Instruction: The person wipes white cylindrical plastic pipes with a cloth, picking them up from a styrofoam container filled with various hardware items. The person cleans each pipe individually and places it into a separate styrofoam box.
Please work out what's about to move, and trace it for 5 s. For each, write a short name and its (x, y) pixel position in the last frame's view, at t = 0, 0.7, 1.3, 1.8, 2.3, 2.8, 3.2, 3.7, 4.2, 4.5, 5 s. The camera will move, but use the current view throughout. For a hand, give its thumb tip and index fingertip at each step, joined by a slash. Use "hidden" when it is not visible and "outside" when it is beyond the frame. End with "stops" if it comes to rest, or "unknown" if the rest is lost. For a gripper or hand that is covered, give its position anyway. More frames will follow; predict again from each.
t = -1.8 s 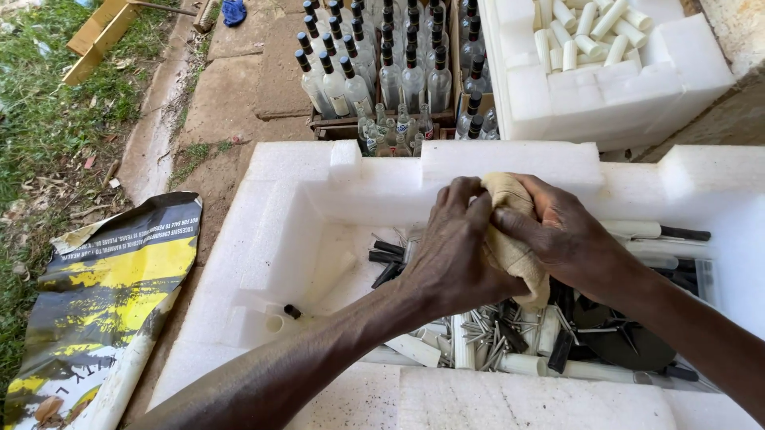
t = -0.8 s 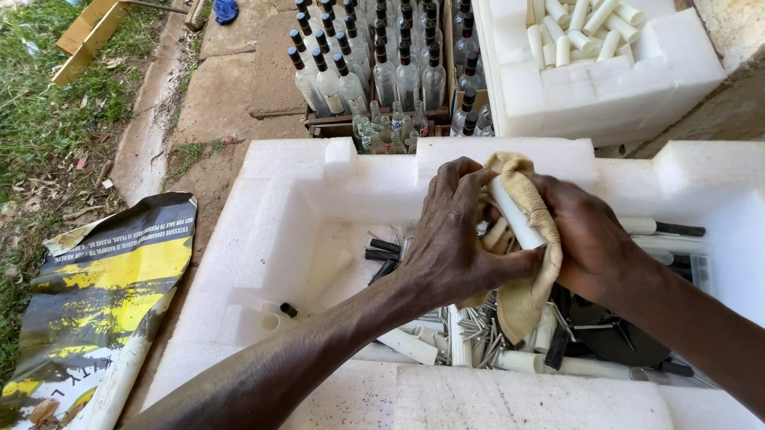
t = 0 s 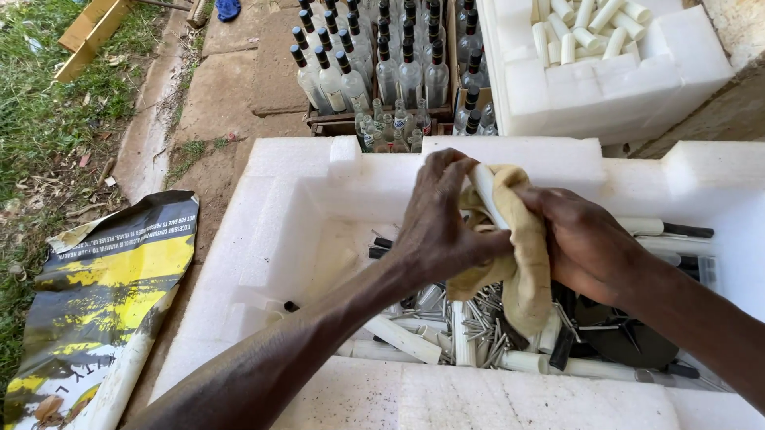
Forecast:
beige cloth: (524, 253) (526, 253) (529, 259) (526, 254) (514, 251) (514, 256) (527, 264) (519, 253) (517, 258) (522, 259) (501, 295)
white plastic pipe: (491, 198) (489, 202) (500, 205) (511, 212) hidden hidden hidden hidden hidden hidden (476, 185)
left hand: (516, 242)/(479, 173) (517, 244)/(481, 174) (522, 251)/(490, 176) (529, 257)/(493, 180) (510, 276)/(495, 195) (502, 269)/(487, 201) (521, 252)/(488, 175) (521, 274)/(495, 197) (501, 278)/(494, 211) (507, 273)/(503, 200) (491, 225)/(466, 145)
right hand: (513, 193)/(484, 201) (511, 198)/(482, 207) (514, 189)/(477, 195) (514, 182)/(490, 196) (495, 199)/(476, 200) (484, 229)/(468, 210) (516, 191)/(484, 199) (495, 198)/(480, 200) (481, 219)/(468, 204) (506, 182)/(486, 205) (495, 299)/(470, 248)

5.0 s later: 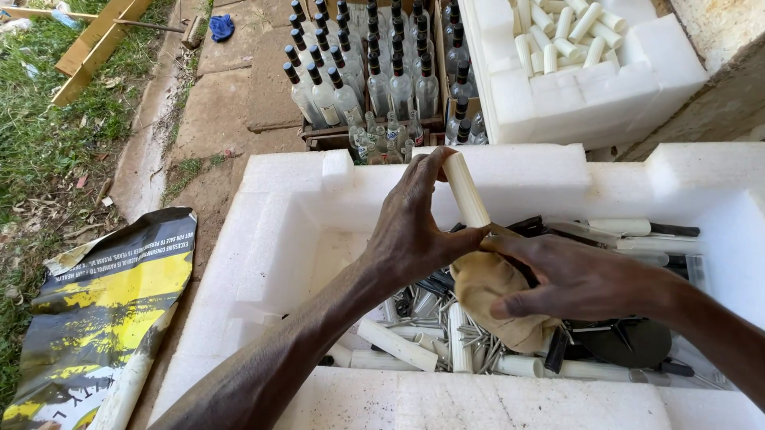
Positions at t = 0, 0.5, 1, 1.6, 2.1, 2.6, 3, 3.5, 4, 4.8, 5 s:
beige cloth: (496, 299) (499, 306) (499, 306) (499, 306) (506, 273) (557, 220) (535, 213) (511, 260) (500, 298) (512, 231) (498, 262)
white plastic pipe: (466, 192) (502, 181) (577, 70) hidden hidden hidden hidden hidden hidden hidden hidden
white plastic pipe: (398, 344) (398, 344) (398, 344) (398, 344) (398, 344) (419, 326) (431, 245) (487, 261) (445, 231) (471, 244) (457, 234)
left hand: (482, 231)/(455, 154) (505, 239)/(466, 153) (497, 267)/(481, 232) (459, 246)/(439, 252) (426, 253)/(404, 258) (387, 329)/(388, 324) (439, 258)/(434, 200) (510, 318)/(464, 199) (475, 283)/(432, 192) (498, 301)/(449, 194) (500, 293)/(445, 193)
right hand: (489, 303)/(465, 253) (507, 194)/(489, 180) (579, 63)/(580, 64) (558, 144)/(538, 141) (511, 278)/(488, 253) (553, 191)/(524, 177) (540, 212)/(521, 193) (476, 232)/(464, 221) (471, 259)/(455, 274) (516, 211)/(511, 187) (494, 245)/(473, 236)

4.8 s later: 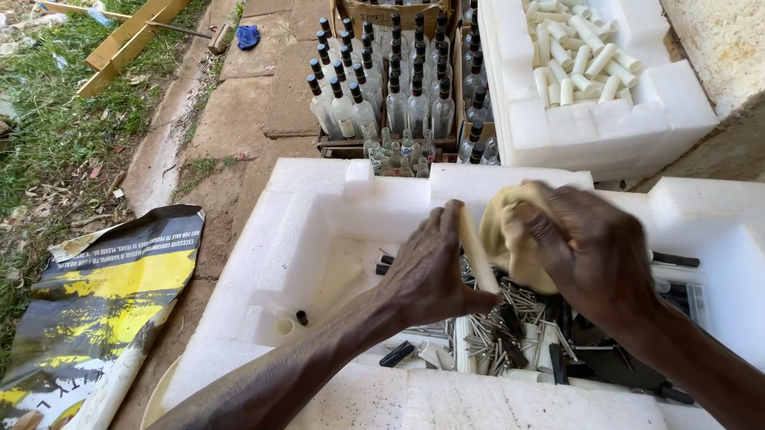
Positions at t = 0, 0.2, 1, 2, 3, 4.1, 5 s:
beige cloth: (516, 236) (501, 264) (499, 263) (490, 286) (504, 287) (515, 304) (508, 299)
white plastic pipe: (476, 251) (464, 239) (501, 279) hidden hidden hidden (470, 243)
left hand: (498, 306)/(458, 202) (500, 298)/(454, 201) (514, 321)/(495, 221) (491, 307)/(472, 211) (497, 322)/(488, 195) (505, 315)/(479, 185) (500, 295)/(465, 176)
right hand: (521, 219)/(517, 198) (499, 249)/(479, 242) (484, 216)/(456, 237) (454, 267)/(443, 244) (472, 252)/(463, 240) (470, 254)/(454, 250) (470, 253)/(461, 261)

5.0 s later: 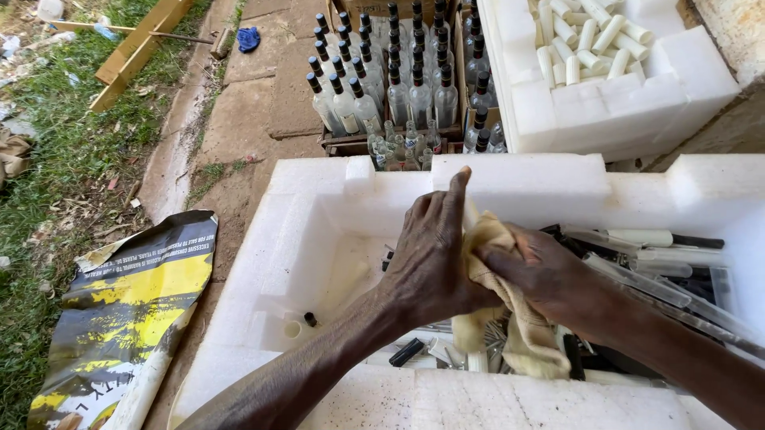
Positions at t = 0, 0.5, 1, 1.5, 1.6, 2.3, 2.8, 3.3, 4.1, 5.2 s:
beige cloth: (512, 296) (537, 284) (511, 298) (539, 286) (540, 287) (524, 288) (517, 289) (516, 292) (510, 305) (521, 276)
white plastic pipe: (472, 239) (515, 251) (471, 232) (507, 261) (499, 247) (489, 234) (482, 226) hidden hidden (481, 224)
left hand: (506, 291)/(463, 170) (532, 310)/(487, 181) (502, 291)/(454, 165) (523, 312)/(489, 180) (522, 305)/(478, 174) (530, 321)/(493, 184) (508, 293)/(457, 163) (524, 322)/(498, 188) (500, 319)/(494, 193) (504, 281)/(451, 149)
right hand: (471, 249)/(464, 258) (512, 204)/(491, 242) (476, 256)/(456, 257) (503, 207)/(474, 248) (504, 212)/(471, 246) (490, 220)/(472, 238) (494, 223)/(477, 251) (481, 228)/(472, 225) (471, 269)/(474, 204) (506, 251)/(468, 243)

